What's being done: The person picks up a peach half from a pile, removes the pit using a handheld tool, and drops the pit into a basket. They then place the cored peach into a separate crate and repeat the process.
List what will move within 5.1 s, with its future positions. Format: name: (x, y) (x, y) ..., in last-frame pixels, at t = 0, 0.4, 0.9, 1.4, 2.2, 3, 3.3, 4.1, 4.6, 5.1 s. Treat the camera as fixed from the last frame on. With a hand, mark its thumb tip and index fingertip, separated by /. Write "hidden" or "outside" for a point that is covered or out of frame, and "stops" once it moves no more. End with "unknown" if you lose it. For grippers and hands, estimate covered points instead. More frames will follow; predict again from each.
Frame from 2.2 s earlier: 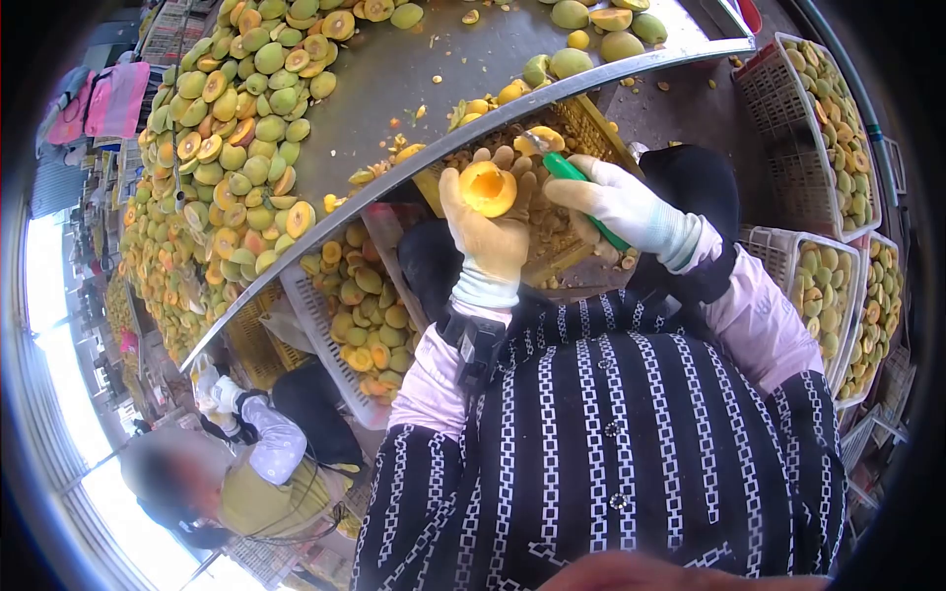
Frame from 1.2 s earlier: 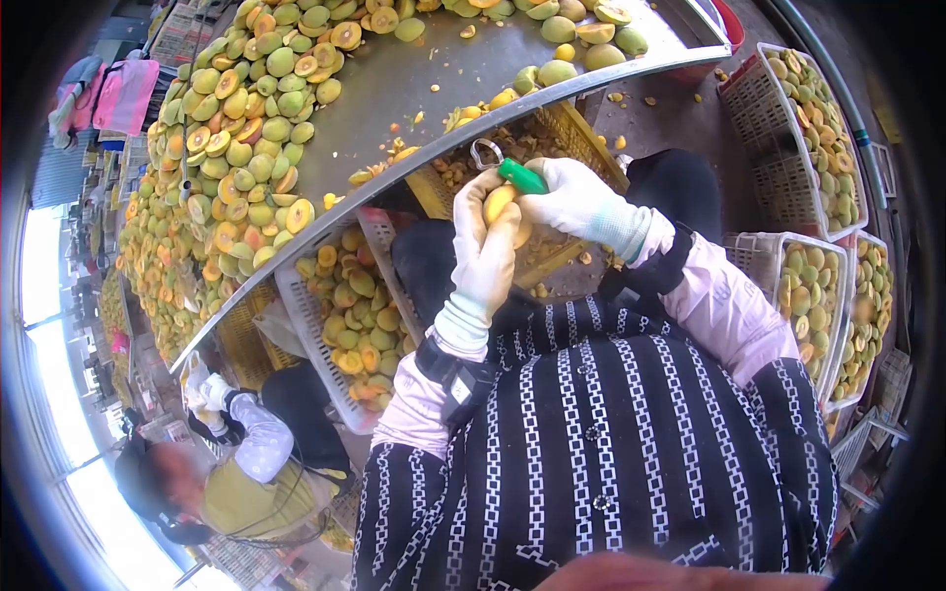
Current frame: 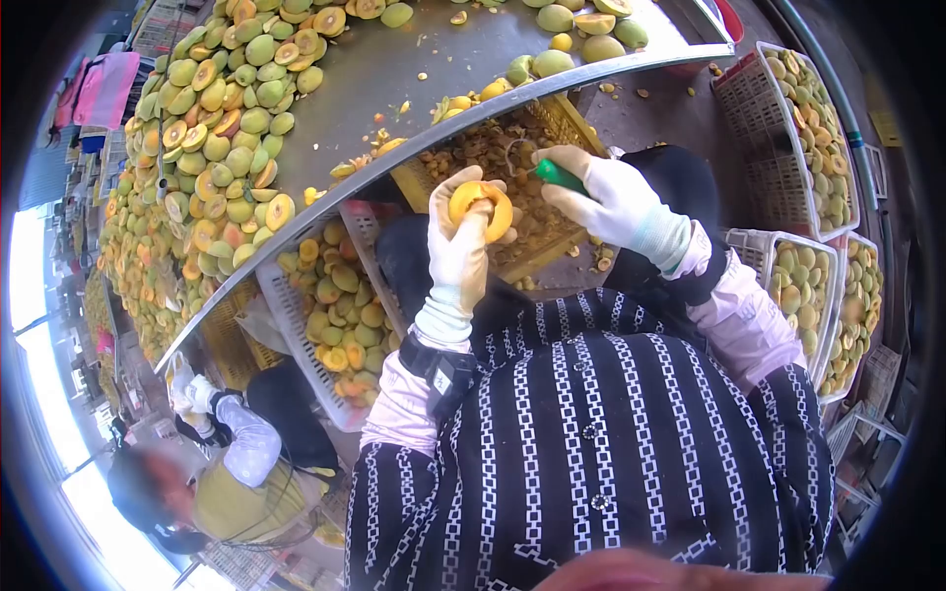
green-handled pitting tool: (559, 176) (560, 169) (582, 136) (599, 81) (563, 121) (505, 236) (515, 225) (503, 248) (486, 258) (490, 232)
orange-fleshed peach half: (480, 210) (477, 235) hidden hidden hidden hidden hidden hidden hidden hidden
yellow peach half: hidden hidden hidden hidden (404, 124) (455, 218) (458, 220) (452, 230) (455, 232) (457, 222)
left hand: (483, 201)/(476, 174) (476, 223)/(475, 198) (281, 243)/(277, 233) (340, 26)/(325, 1) (368, 128)/(402, 104) (407, 213)/(423, 165) (409, 209)/(427, 165) (405, 193)/(447, 187) (429, 192)/(464, 197) (411, 191)/(452, 183)
right hand: (549, 195)/(547, 160) (557, 183)/(560, 164) (574, 147)/(566, 143) (593, 84)/(576, 85) (566, 142)/(549, 112) (536, 248)/(494, 210) (539, 246)/(485, 201) (521, 283)/(466, 233) (503, 286)/(467, 233) (510, 250)/(500, 219)

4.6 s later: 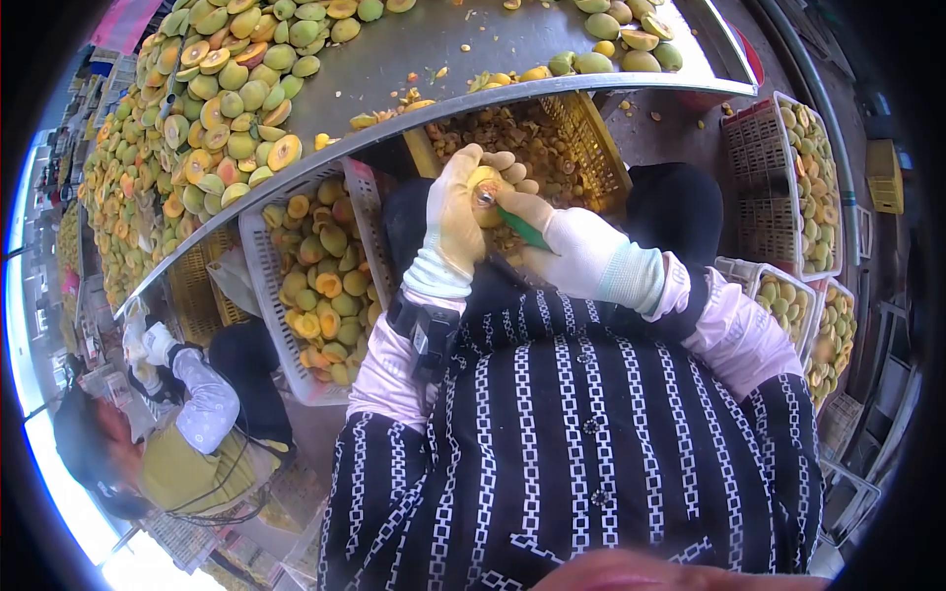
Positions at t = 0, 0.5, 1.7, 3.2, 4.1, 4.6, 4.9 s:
green-handled pitting tool: (517, 223) (520, 201) (511, 214) (594, 163) (597, 153) (600, 132) (600, 140)
yellow peach half: (486, 194) (489, 185) (491, 181) (510, 193) hidden hidden hidden
pale green peach half: (370, 9) (370, 9) (370, 9) (370, 9) (370, 9) (410, 1) (430, 22)
left hand: (469, 149)/(503, 161) (449, 144)/(490, 147) (453, 143)/(489, 149) (511, 184)/(511, 164) (353, 69)/(350, 66) (424, 0)/outside (449, 5)/(444, 11)
right hand: (530, 254)/(502, 195) (538, 222)/(532, 191) (509, 233)/(516, 217) (591, 177)/(592, 140) (602, 167)/(590, 162) (603, 138)/(588, 134) (603, 155)/(587, 144)

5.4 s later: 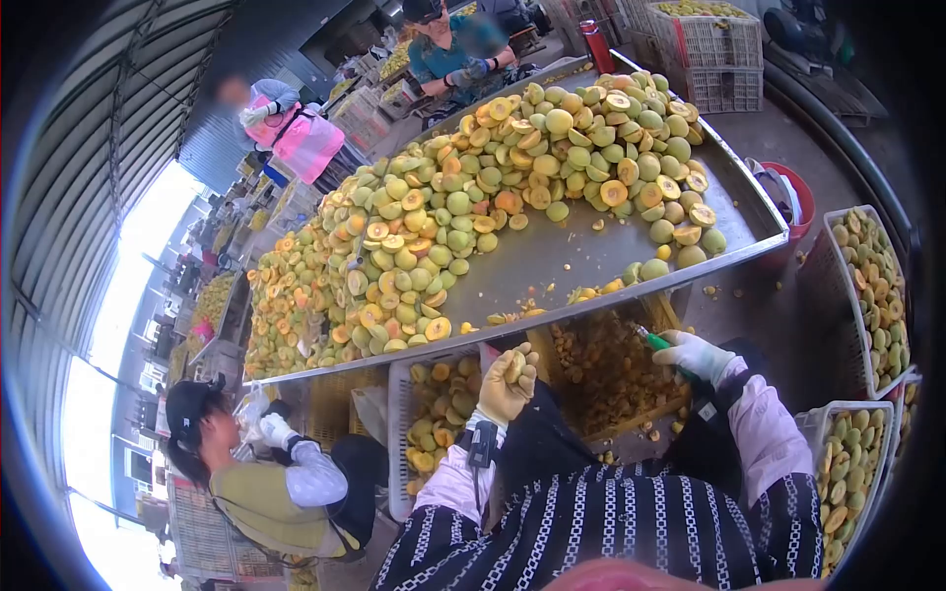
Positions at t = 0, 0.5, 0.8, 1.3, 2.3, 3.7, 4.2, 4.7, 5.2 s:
green-handled pitting tool: (658, 344) (702, 381) (693, 379) (675, 373) (657, 351) (657, 363) (654, 363) (663, 366) (666, 363)
pale green peach half: (514, 368) (516, 371) (523, 371) (536, 368) (553, 361) (554, 358) (555, 357) (548, 364) (544, 368)
left hand: (503, 353)/(524, 346) (504, 358)/(525, 351) (514, 357)/(534, 352) (528, 353)/(549, 348) (552, 345)/(571, 342) (551, 343)/(572, 340) (550, 342)/(571, 339) (544, 351)/(563, 345) (537, 355)/(557, 348)
right hand: (656, 358)/(653, 351) (696, 376)/(682, 373) (689, 374)/(674, 371) (668, 377)/(656, 371) (655, 353)/(638, 362) (655, 358)/(638, 362) (651, 356)/(635, 366) (659, 360)/(644, 367) (662, 361)/(646, 368)

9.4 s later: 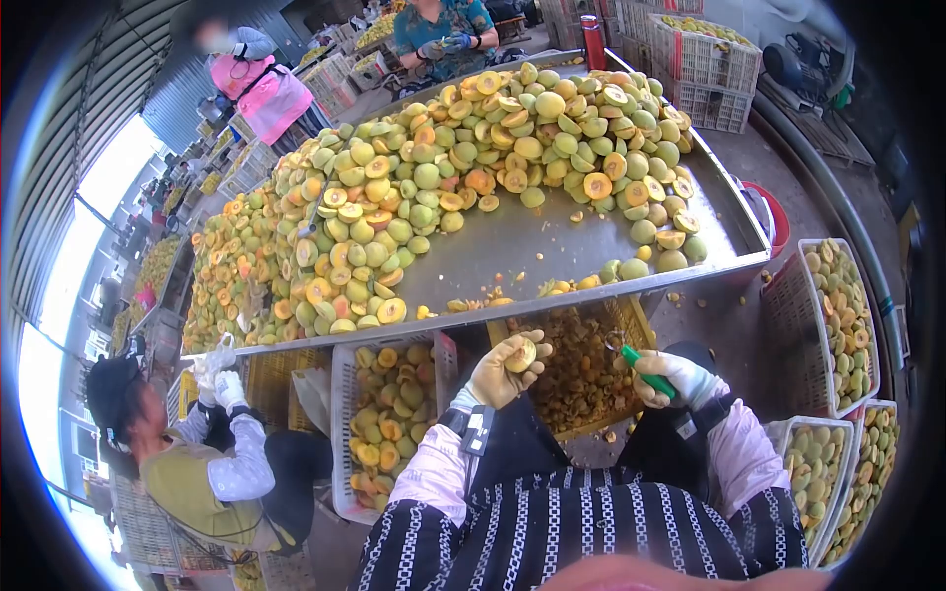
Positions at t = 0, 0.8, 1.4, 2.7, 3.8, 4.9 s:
green-handled pitting tool: (641, 368) (642, 368) (643, 368) (642, 366) (644, 369) (525, 301)
pale green peach half: (519, 355) (519, 354) (520, 354) (519, 355) (504, 347) (506, 290)

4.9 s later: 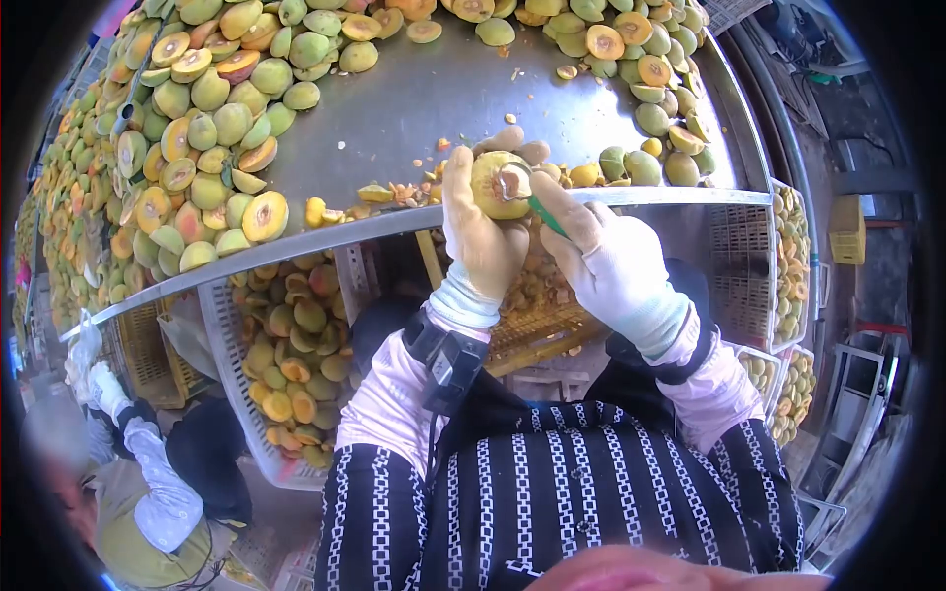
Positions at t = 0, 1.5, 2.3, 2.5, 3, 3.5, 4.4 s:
green-handled pitting tool: (544, 214) (555, 271) (598, 329) (597, 332) (608, 345) (609, 294) (572, 337)
pale green peach half: (501, 185) (512, 232) (569, 285) (565, 282) (551, 263) (535, 240) (527, 268)
left hand: (452, 153)/(512, 136) (494, 187)/(535, 210) (555, 239)/(583, 251) (547, 238)/(578, 249) (517, 211)/(572, 231) (496, 201)/(555, 190) (466, 243)/(529, 206)
right hand: (560, 239)/(542, 185) (566, 297)/(551, 247) (598, 374)/(600, 344) (595, 381)/(591, 353) (584, 374)/(601, 378) (604, 322)/(605, 289) (566, 368)/(553, 364)

